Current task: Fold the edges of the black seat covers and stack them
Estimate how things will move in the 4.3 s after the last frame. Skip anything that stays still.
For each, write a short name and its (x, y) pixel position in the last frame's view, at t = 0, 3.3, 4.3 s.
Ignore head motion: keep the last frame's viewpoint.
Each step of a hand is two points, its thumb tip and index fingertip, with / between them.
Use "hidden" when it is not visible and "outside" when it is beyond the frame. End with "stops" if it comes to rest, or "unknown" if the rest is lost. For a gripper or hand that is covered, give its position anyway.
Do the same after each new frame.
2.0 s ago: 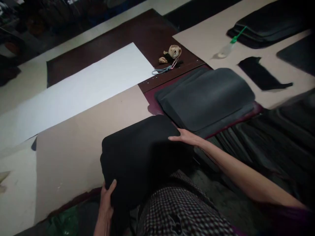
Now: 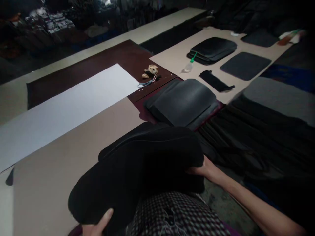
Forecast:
stack of black seat covers: (140, 174) (195, 90) (178, 102)
stack of black seat covers: (123, 138) (123, 138) (130, 157)
left hand: (110, 208)/(96, 195) (172, 117)/(182, 109) (112, 203)/(120, 192)

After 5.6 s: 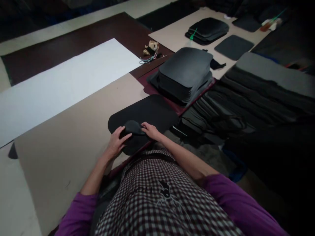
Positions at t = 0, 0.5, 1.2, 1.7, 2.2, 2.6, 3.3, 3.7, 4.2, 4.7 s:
left hand: (126, 142)/(129, 135) (127, 139)/(124, 137) (127, 140)/(126, 134) (128, 150)/(130, 141) (125, 146)/(131, 140) (124, 139)/(125, 137) (128, 155)/(130, 145) (127, 152)/(132, 146) (123, 146)/(129, 141) (126, 140)/(124, 138)
right hand: (142, 129)/(140, 126) (138, 139)/(136, 135) (139, 133)/(138, 128) (141, 136)/(137, 138) (138, 143)/(135, 139) (138, 137)/(136, 136) (143, 134)/(143, 135) (142, 135)/(136, 136) (139, 139)/(136, 137) (140, 144)/(137, 139)

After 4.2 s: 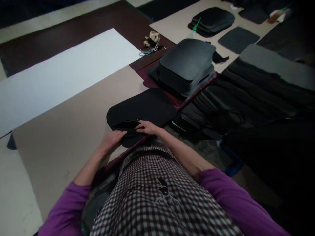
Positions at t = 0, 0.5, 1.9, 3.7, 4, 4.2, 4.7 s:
left hand: (121, 138)/(127, 132) (124, 132)/(122, 130) (121, 144)/(128, 140) (127, 149)/(130, 139) (124, 146)/(129, 140) (122, 142)/(129, 138) (123, 131)/(124, 130)
right hand: (137, 131)/(135, 129) (138, 136)/(135, 131) (139, 127)/(134, 128) (140, 121)/(143, 115) (141, 124)/(140, 122) (140, 126)/(138, 129) (140, 128)/(134, 130)

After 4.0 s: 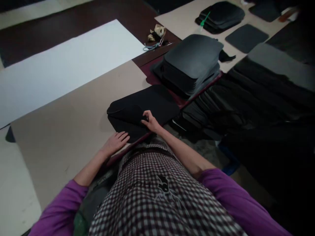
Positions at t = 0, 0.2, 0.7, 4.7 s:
stack of black seat covers: (143, 110) (142, 110) (144, 107) (222, 46)
left hand: (125, 143)/(130, 137) (123, 139)/(130, 135) (125, 128)/(126, 127) (209, 48)/(207, 43)
right hand: (143, 122)/(142, 119) (142, 123)/(139, 126) (142, 126)/(136, 127) (220, 51)/(222, 47)

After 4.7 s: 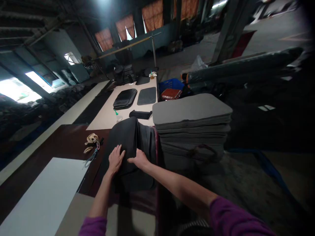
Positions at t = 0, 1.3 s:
black rounded seat cover: (123, 144) (139, 165)
left hand: (124, 152)/(121, 145) (128, 138)/(124, 132)

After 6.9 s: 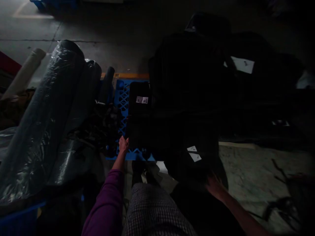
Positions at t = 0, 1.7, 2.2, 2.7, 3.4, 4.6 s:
black rounded seat cover: (148, 136) outside outside hidden hidden hidden
left hand: (128, 139)/(124, 137) outside/(119, 233) unknown

